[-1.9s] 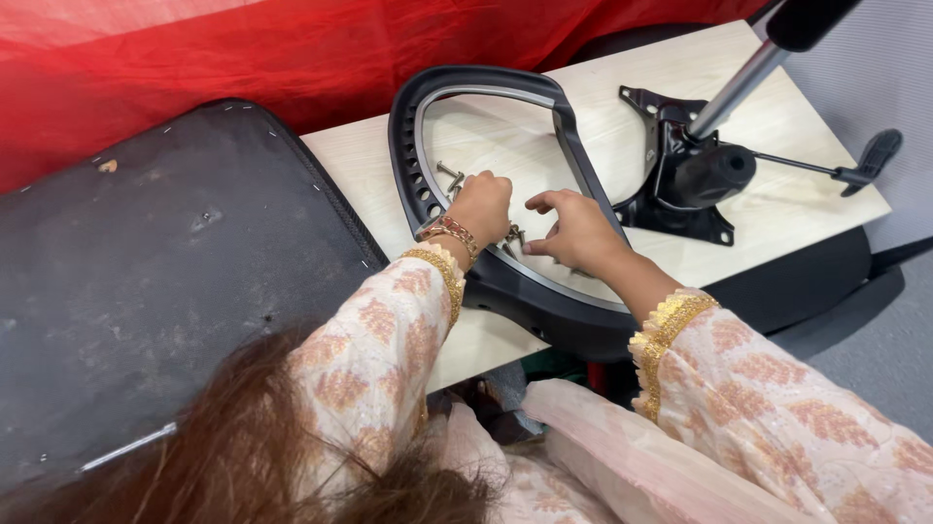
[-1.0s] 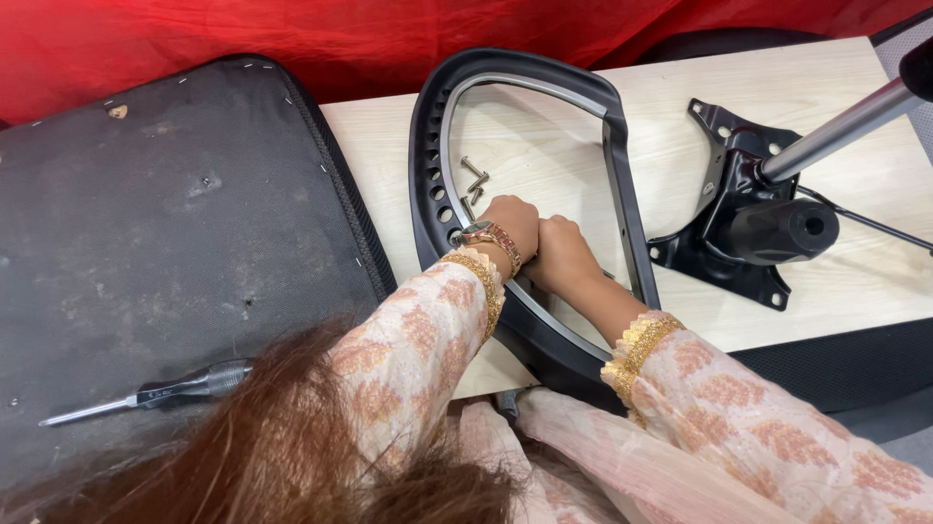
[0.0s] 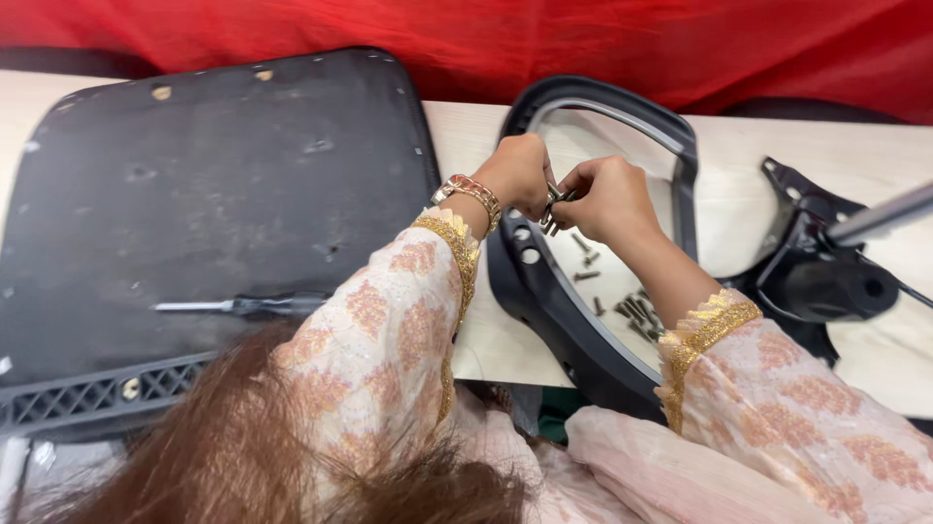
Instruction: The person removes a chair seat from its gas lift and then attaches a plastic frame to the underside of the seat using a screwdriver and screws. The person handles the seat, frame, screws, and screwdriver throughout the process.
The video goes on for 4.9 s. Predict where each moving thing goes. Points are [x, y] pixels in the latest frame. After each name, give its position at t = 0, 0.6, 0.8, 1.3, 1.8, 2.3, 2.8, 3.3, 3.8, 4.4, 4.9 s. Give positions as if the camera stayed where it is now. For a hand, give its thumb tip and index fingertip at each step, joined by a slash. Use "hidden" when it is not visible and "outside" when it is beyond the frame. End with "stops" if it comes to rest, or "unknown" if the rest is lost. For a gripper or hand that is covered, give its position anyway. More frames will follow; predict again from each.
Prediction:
bunch of metal screws: [553, 208] [339, 261] [344, 265] [331, 209] stops
black plastic armrest frame: [102, 400] [102, 400] [102, 400] [102, 400] [295, 340] [320, 332] [322, 331] [314, 353] [291, 355] [285, 344] [285, 344]
single metal screw: hidden hidden hidden hidden hidden hidden hidden hidden [453, 195] [411, 198] [340, 206]
left hand: [535, 217]/[540, 197] [356, 242]/[367, 227] [346, 240]/[363, 225] [302, 221]/[320, 204] [149, 272]/[155, 255] [229, 353]/[201, 294] [248, 346]/[221, 291] [257, 345]/[231, 294] [307, 327]/[292, 287] [321, 258]/[329, 254] [325, 208]/[345, 211]
right hand: [555, 214]/[564, 202] [385, 251]/[382, 229] [399, 250]/[386, 224] [424, 221]/[423, 208] [289, 342]/[280, 263] [298, 353]/[298, 287] [315, 335]/[317, 279] [460, 226]/[463, 215] [460, 208]/[447, 186] [415, 198]/[412, 180] [339, 213]/[332, 192]

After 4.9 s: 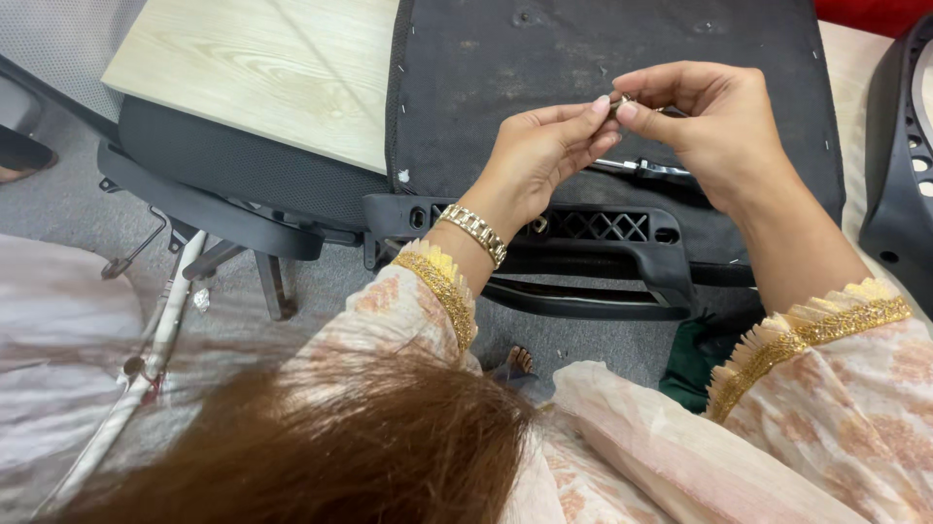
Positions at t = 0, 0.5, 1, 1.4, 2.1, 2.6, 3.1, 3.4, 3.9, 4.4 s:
black plastic armrest frame: [539, 250] [539, 250] [539, 250] [539, 250] [554, 238] [548, 244] stops
single metal screw: [621, 105] [689, 114] [700, 163] [701, 163] [734, 199] [685, 226] [678, 236] [680, 233] [676, 229] [676, 226]
small metal washer: hidden hidden [659, 155] [697, 161] hidden hidden hidden hidden hidden hidden
left hand: [603, 105]/[612, 113] [554, 125]/[542, 124] [647, 152]/[647, 153] [689, 162]/[692, 160] [673, 256]/[673, 172] [653, 271]/[659, 195] [649, 274]/[654, 201] [652, 267]/[653, 198] stops
right hand: [625, 113]/[622, 86] [693, 127]/[697, 106] [721, 173]/[719, 163] [714, 170]/[711, 168] [749, 198]/[739, 196] [693, 223]/[691, 218] [688, 229]/[683, 226] [692, 223]/[684, 227] [683, 223]/[693, 207] [682, 232]/[680, 214]

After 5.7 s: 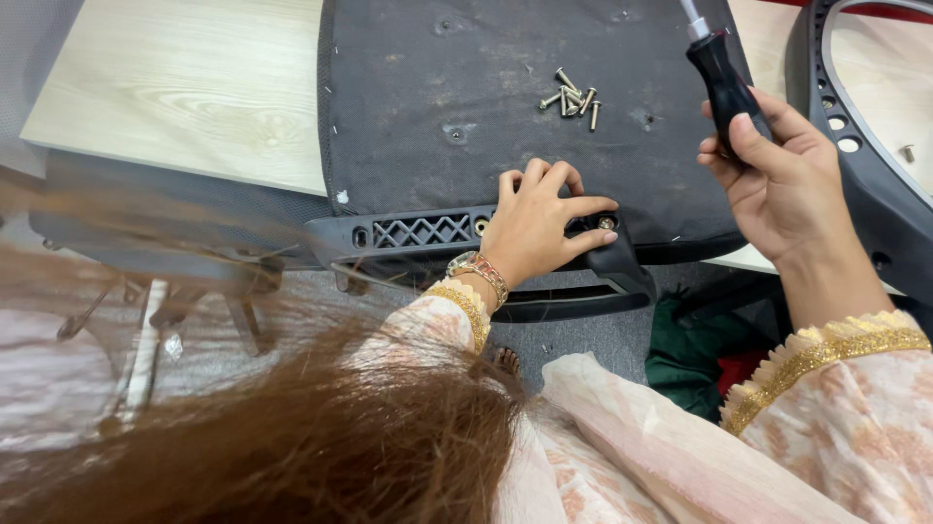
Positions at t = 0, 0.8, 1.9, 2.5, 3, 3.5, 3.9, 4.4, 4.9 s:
black plastic armrest frame: [483, 252] [478, 259] [490, 275] [499, 269] [496, 264] [460, 259] [442, 256] stops
black-handled screwdriver: [711, 61] [747, 154] [667, 157] [690, 176] [685, 163] [618, 156] [617, 161] [611, 163] [608, 155]
single metal screw: [606, 224] [606, 224] [611, 233] [621, 236] [620, 228] [576, 224] [553, 222] stops
left hand: [611, 248]/[611, 212] [612, 252]/[608, 216] [608, 243]/[604, 218] [621, 242]/[620, 218] [619, 233]/[619, 211] [577, 232]/[575, 207] [563, 252]/[556, 206] stops
right hand: [742, 122]/[735, 97] [818, 80]/[794, 109] [653, 131]/[684, 80] [692, 135]/[738, 119] [683, 125]/[739, 101] [627, 115]/[669, 74] [661, 133]/[658, 77] [646, 135]/[646, 80] [641, 123]/[638, 64]

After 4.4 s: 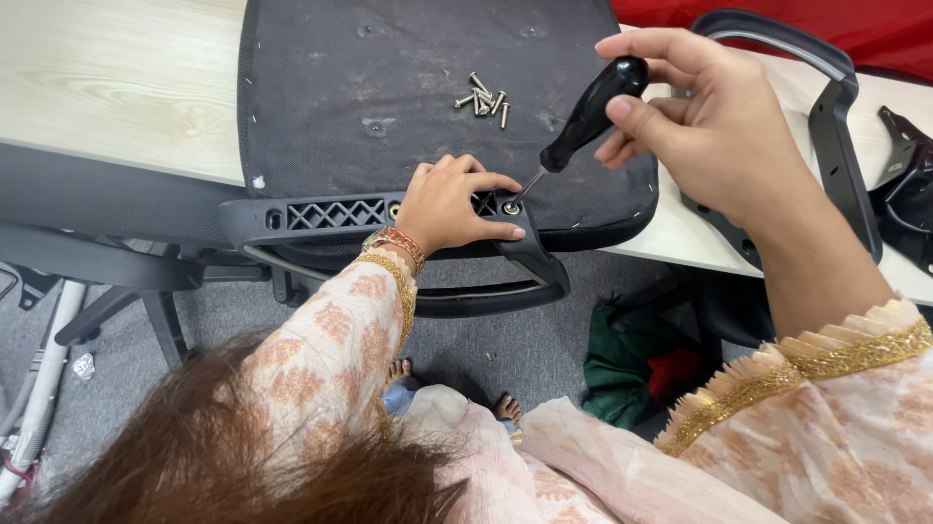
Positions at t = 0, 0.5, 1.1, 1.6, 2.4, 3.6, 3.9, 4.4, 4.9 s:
black-handled screwdriver: [573, 134] [570, 125] [569, 128] [569, 123] [667, 201] [620, 259] [620, 240] [618, 242] [601, 198]
single metal screw: [512, 208] [513, 206] [513, 206] [517, 204] [521, 207] [556, 195] [572, 177] [564, 194] [538, 207]
left hand: [520, 239]/[515, 193] [524, 237]/[518, 192] [525, 236]/[519, 191] [526, 235]/[520, 190] [529, 234]/[523, 191] [540, 234]/[536, 190] [534, 225]/[537, 190] [534, 223]/[539, 189] [521, 214]/[534, 186]
right hand: [607, 108]/[609, 54] [603, 94]/[601, 37] [579, 90]/[621, 42] [573, 99]/[601, 45] [606, 121]/[616, 112] [559, 195]/[565, 198] [574, 179]/[577, 169] [568, 200]/[566, 194] [545, 210]/[543, 204]

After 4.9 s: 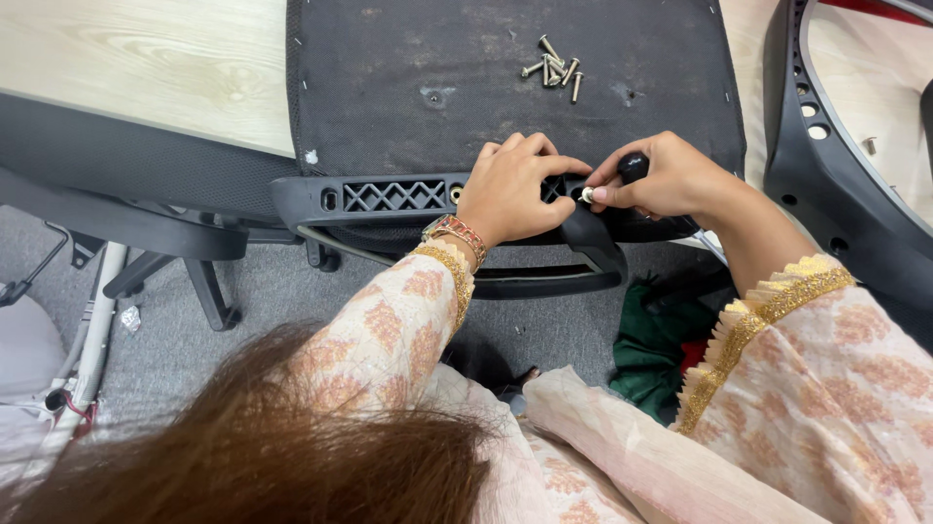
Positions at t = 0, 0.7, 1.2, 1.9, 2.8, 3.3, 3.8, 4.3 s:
black-handled screwdriver: [656, 186] [661, 223] [625, 184] [664, 207] [693, 116] [639, 103] [629, 111] [630, 115]
single metal screw: [586, 195] [578, 195] [572, 195] [576, 193] [573, 197] [569, 203] stops
left hand: [568, 203]/[583, 172] [560, 189]/[582, 172] [557, 187]/[578, 172] [569, 195]/[576, 176] [570, 195]/[574, 177] [562, 198]/[569, 180] stops
right hand: [594, 198]/[591, 191] [588, 190]/[589, 182] [575, 199]/[584, 189] [660, 137]/[668, 116] [734, 60]/[788, 23] [621, 77]/outside [624, 61]/[674, 4] [635, 67]/[686, 11]

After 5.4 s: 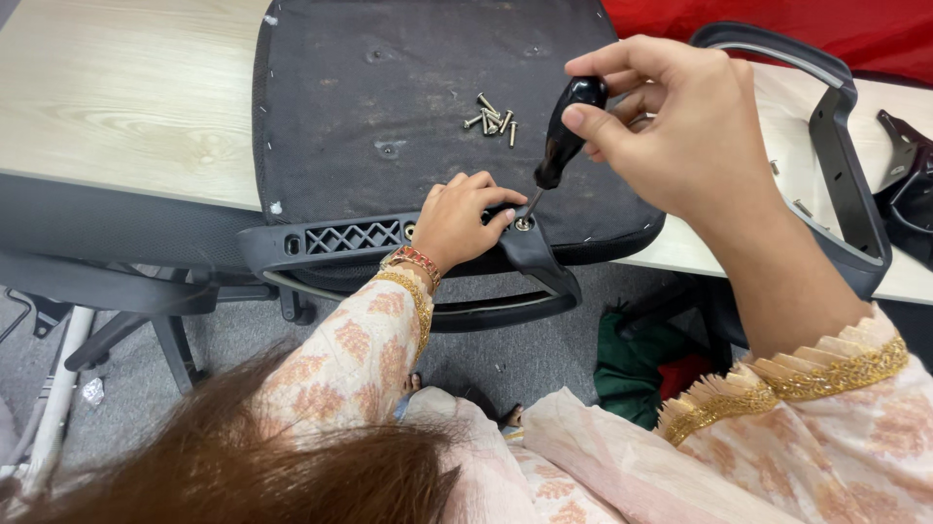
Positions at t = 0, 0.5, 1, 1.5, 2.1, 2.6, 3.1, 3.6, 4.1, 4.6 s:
black plastic armrest frame: [411, 258] [413, 256] [420, 251] [430, 248] [416, 248] [417, 244] [416, 247] [412, 254] [408, 254] [404, 252]
black-handled screwdriver: [560, 147] [573, 148] [577, 135] [585, 130] [577, 132] [597, 131] [590, 135] [588, 141] [568, 134] [567, 134]
single metal screw: [523, 224] [521, 227] [524, 222] [533, 221] [526, 218] [539, 214] [531, 218] stops
left hand: [514, 219]/[519, 205] [517, 218]/[515, 204] [413, 217]/[390, 135] [307, 279]/[320, 204] [403, 282]/[387, 203] [416, 265]/[398, 196] [417, 243]/[413, 192] [416, 230]/[418, 195] [409, 231]/[420, 205] [407, 230]/[414, 206]
right hand: [576, 113]/[580, 69] [609, 116]/[599, 68] [606, 96]/[595, 50] [618, 88]/[623, 46] [625, 96]/[629, 37] [659, 83]/[645, 65] [628, 99]/[632, 53] [606, 100]/[633, 65] [573, 105]/[579, 56] [574, 106]/[567, 55]

